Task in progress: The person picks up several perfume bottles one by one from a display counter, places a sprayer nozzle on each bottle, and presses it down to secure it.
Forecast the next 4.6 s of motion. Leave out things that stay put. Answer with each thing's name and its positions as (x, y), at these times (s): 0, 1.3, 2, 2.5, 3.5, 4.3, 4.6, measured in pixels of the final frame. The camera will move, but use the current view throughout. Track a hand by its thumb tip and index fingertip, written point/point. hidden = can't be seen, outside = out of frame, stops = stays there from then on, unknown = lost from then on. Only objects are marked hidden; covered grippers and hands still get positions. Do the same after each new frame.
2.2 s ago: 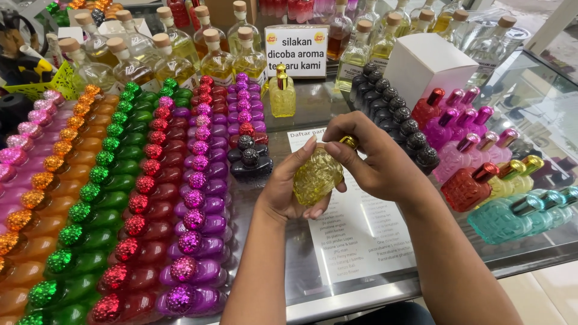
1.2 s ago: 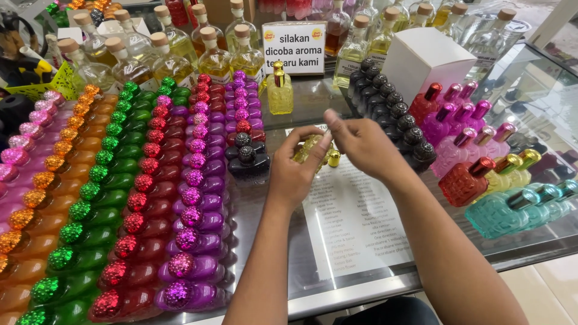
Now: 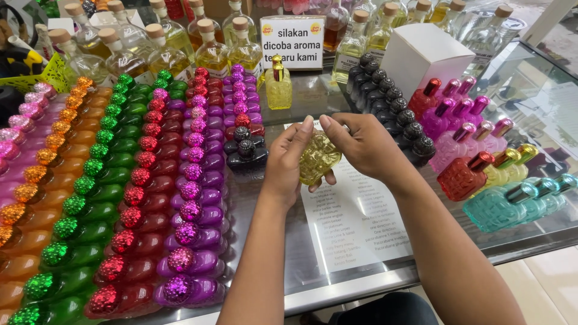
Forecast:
yellow glass perfume bottle: (318, 157) (313, 149) (310, 125) (304, 124) (318, 135) (318, 142) (315, 140)
silver sprayer nozzle: hidden (351, 113) (373, 84) (371, 98) (342, 116) (341, 122) (338, 122)
left hand: (311, 117)/(323, 138) (286, 110)/(316, 139) (323, 131)/(306, 110) (322, 127)/(304, 108) (325, 123)/(319, 118) (320, 117)/(317, 127) (319, 119)/(312, 121)
right hand: (324, 120)/(334, 146) (347, 120)/(340, 117) (358, 92)/(368, 77) (364, 109)/(363, 91) (340, 117)/(340, 104) (341, 128)/(337, 117) (334, 126)/(332, 122)

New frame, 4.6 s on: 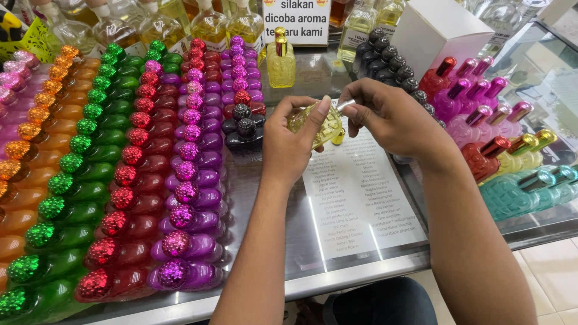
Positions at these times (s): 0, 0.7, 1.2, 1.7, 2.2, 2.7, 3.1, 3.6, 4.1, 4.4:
yellow glass perfume bottle: (320, 125) (318, 134) (318, 117) (307, 114) (312, 116) (309, 117) (306, 116) (299, 115) (297, 114) (294, 117)
silver sprayer nozzle: (346, 106) (348, 110) (342, 97) (334, 103) (341, 103) (342, 101) (338, 95) (329, 92) (320, 90) (313, 88)
left hand: (326, 101)/(317, 103) (318, 102)/(326, 123) (315, 91)/(312, 104) (323, 103)/(306, 96) (329, 102)/(313, 95) (325, 101)/(311, 96) (310, 93)/(301, 93) (313, 96)/(296, 95) (310, 96)/(293, 97) (271, 87)/(282, 95)
right hand: (342, 110)/(338, 106) (348, 115)/(337, 105) (340, 103)/(337, 95) (334, 86)/(332, 111) (340, 78)/(355, 125) (335, 106)/(331, 104) (326, 94)/(321, 102) (323, 99)/(312, 111) (325, 95)/(312, 101) (296, 121)/(286, 79)

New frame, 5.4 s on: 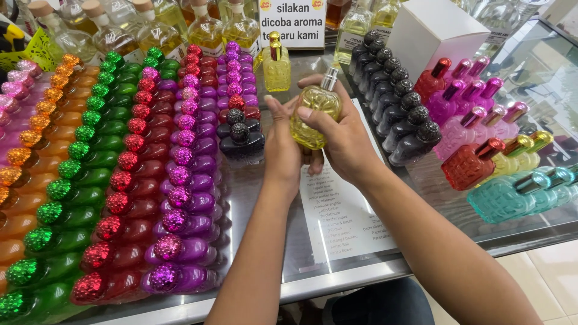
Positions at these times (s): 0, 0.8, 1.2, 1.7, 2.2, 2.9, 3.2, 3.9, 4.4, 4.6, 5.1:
yellow glass perfume bottle: (315, 116) (342, 123) (331, 131) (331, 119) (310, 113) (318, 120) (318, 123) (302, 120) (302, 91) (294, 95) (291, 91)
gold bottle cap: (332, 138) (332, 138) (332, 138) (332, 138) (332, 138) (336, 89) (326, 96) (309, 100) (306, 68) (297, 72) (289, 66)
silver sprayer nozzle: (330, 79) (349, 91) (328, 104) (333, 86) (314, 86) (326, 100) hidden hidden hidden hidden hidden
left hand: (261, 100)/(310, 94) (304, 117)/(296, 72) (313, 119)/(301, 72) (355, 122)/(326, 83) (330, 112)/(298, 90) (337, 129)/(313, 96) (337, 128)/(311, 97) (315, 127)/(293, 95) (328, 136)/(299, 101) (332, 139)/(311, 113) (329, 140)/(313, 119)
right hand: (302, 110)/(304, 83) (349, 72)/(328, 99) (330, 86)/(312, 109) (361, 67)/(323, 89) (338, 104)/(337, 99) (332, 91)/(337, 74) (323, 97)/(329, 82) (295, 124)/(307, 83) (306, 94)/(311, 55) (300, 99)/(301, 65) (295, 91)/(298, 63)

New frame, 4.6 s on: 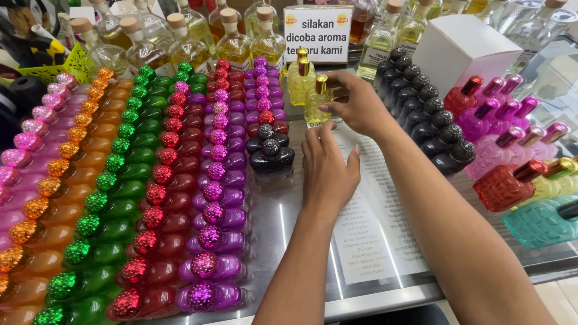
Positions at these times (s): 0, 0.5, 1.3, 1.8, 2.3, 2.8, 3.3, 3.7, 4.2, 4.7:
teal glass perfume bottle: (538, 226) (538, 226) (538, 226) (538, 226) (557, 242) (551, 246) (372, 145) (361, 145) (357, 151) (367, 150)
teal metallic bottle cap: (569, 210) (569, 210) (569, 210) (569, 210) outside (575, 252) (403, 118) (396, 120) (392, 127) (404, 124)
left hand: (355, 150)/(334, 124) (351, 150)/(335, 129) (346, 147)/(336, 131) (347, 147)/(342, 139) (348, 151)/(342, 141) (349, 149)/(344, 140) (360, 129)/(363, 133) (352, 122)/(351, 132) (348, 119)/(355, 142) (362, 127)/(367, 136)
right hand: (322, 109)/(324, 77) (316, 102)/(320, 75) (361, 98)/(366, 75) (577, 231)/outside (516, 228)/(557, 223) (513, 246)/(547, 228) (373, 109)/(376, 115) (364, 100)/(376, 139) (362, 111)/(372, 137) (373, 106)/(389, 138)

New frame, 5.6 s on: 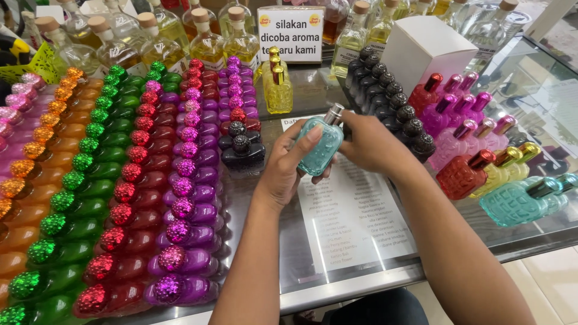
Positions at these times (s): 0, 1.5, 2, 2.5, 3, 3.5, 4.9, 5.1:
teal glass perfume bottle: (317, 146) (313, 141) (315, 148) (314, 148) (316, 136) (316, 139) (313, 136) (315, 134)
silver sprayer nozzle: (333, 114) (332, 114) (349, 113) (358, 105) (338, 106) (342, 124) (336, 121) (338, 116)
left hand: (319, 132)/(329, 129) (310, 120)/(323, 130) (309, 118)/(323, 140) (311, 119)/(325, 139) (328, 130)/(317, 117) (336, 139)/(315, 122) (336, 144)/(309, 121) (341, 149)/(310, 119)
right hand: (328, 143)/(331, 128) (330, 127)/(324, 112) (340, 119)/(338, 108) (352, 124)/(361, 59) (332, 116)/(333, 95) (338, 125)/(335, 112) (332, 118)/(329, 111) (337, 124)/(333, 116)

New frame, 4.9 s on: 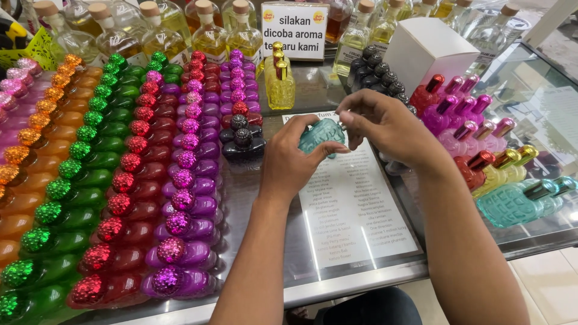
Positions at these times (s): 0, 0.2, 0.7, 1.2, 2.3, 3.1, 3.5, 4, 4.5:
teal glass perfume bottle: (322, 137) (324, 135) (319, 134) (324, 134) (305, 117) (321, 129) (307, 131) (317, 117) (367, 111)
teal metallic bottle cap: (332, 154) hidden hidden hidden (337, 148) (340, 104) (323, 110) (336, 96) (368, 68)
silver sprayer nozzle: (344, 123) (347, 118) (337, 114) hidden (307, 90) (330, 113) hidden hidden hidden
left hand: (344, 147)/(317, 122) (349, 151)/(319, 120) (346, 150)/(314, 117) (353, 154)/(317, 120) (334, 117)/(300, 99) (338, 135)/(314, 108) (327, 135)/(301, 111) (323, 126)/(305, 108) (315, 111)/(312, 98)
right hand: (341, 120)/(338, 113) (345, 126)/(341, 118) (333, 108)/(342, 134) (341, 116)/(336, 112) (333, 157)/(327, 144) (335, 112)/(343, 92) (317, 116)/(327, 101) (306, 126)/(319, 85) (391, 115)/(339, 83)

